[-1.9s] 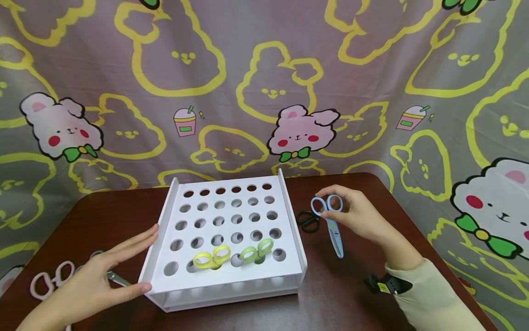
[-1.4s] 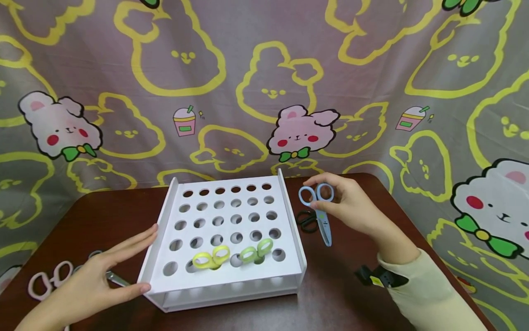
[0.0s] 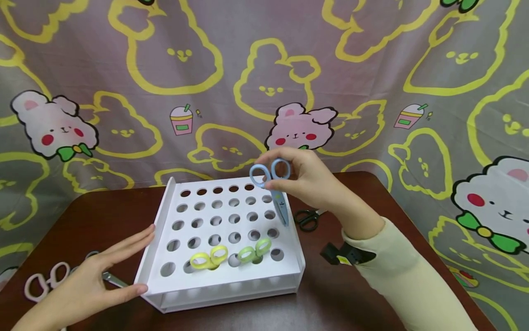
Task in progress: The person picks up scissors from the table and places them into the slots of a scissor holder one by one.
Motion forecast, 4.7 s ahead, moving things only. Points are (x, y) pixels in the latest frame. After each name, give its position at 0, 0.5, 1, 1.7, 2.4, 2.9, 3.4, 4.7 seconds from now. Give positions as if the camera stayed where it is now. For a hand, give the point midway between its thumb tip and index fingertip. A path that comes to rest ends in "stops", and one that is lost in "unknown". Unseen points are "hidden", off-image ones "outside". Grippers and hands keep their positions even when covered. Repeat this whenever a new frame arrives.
light blue scissors: (275, 189) (256, 189) (228, 195) (211, 215) (211, 225) (212, 238) stops
right hand: (260, 178) (241, 178) (215, 185) (199, 205) (201, 222) (206, 232) (205, 226) (290, 199)

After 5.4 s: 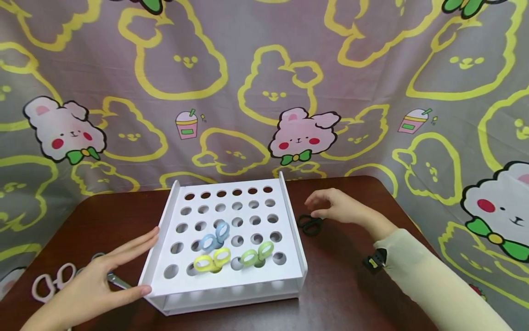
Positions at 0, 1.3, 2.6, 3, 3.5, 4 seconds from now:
right hand: (309, 212) (309, 224) (321, 232) (321, 232) (323, 233) (324, 228)

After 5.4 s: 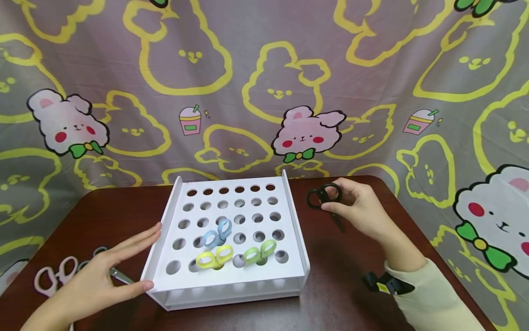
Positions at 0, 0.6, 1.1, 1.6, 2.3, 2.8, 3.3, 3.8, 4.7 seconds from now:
black scissors: (329, 202) (317, 191) (306, 185) (285, 191) (264, 211) (262, 217) (261, 224) (261, 228) (259, 229)
right hand: (324, 202) (313, 191) (304, 181) (283, 189) (262, 208) (260, 215) (259, 225) stops

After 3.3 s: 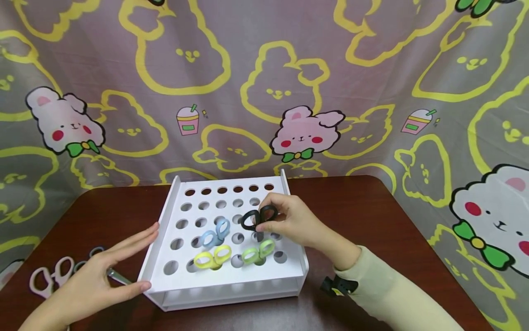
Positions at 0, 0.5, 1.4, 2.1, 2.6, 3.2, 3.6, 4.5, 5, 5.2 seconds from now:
left hand: (155, 259) (155, 259) (155, 259) (156, 260) (155, 260) (155, 260) (153, 260) (129, 245) (102, 250) (94, 249)
right hand: (257, 225) (258, 229) (257, 229) (273, 215) (291, 232) (293, 246) stops

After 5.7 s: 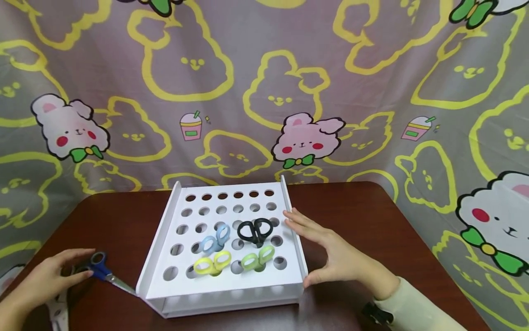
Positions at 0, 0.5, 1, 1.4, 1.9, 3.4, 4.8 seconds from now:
dark blue scissors with grey-lined handles: (105, 275) (106, 274) (107, 273) (109, 269) (112, 271) (110, 263) (113, 233)
left hand: (93, 262) (93, 265) (95, 265) (96, 263) (98, 267) (94, 249) (91, 214)

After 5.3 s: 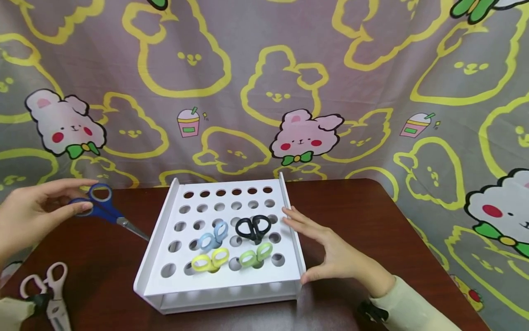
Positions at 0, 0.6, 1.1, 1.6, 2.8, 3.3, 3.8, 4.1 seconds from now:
dark blue scissors with grey-lined handles: (112, 215) (120, 193) (117, 177) (114, 172) (167, 164) (194, 168) (213, 170) (224, 172)
left hand: (91, 192) (96, 170) (87, 151) (85, 143) (148, 138) (179, 142) (204, 146) (218, 146)

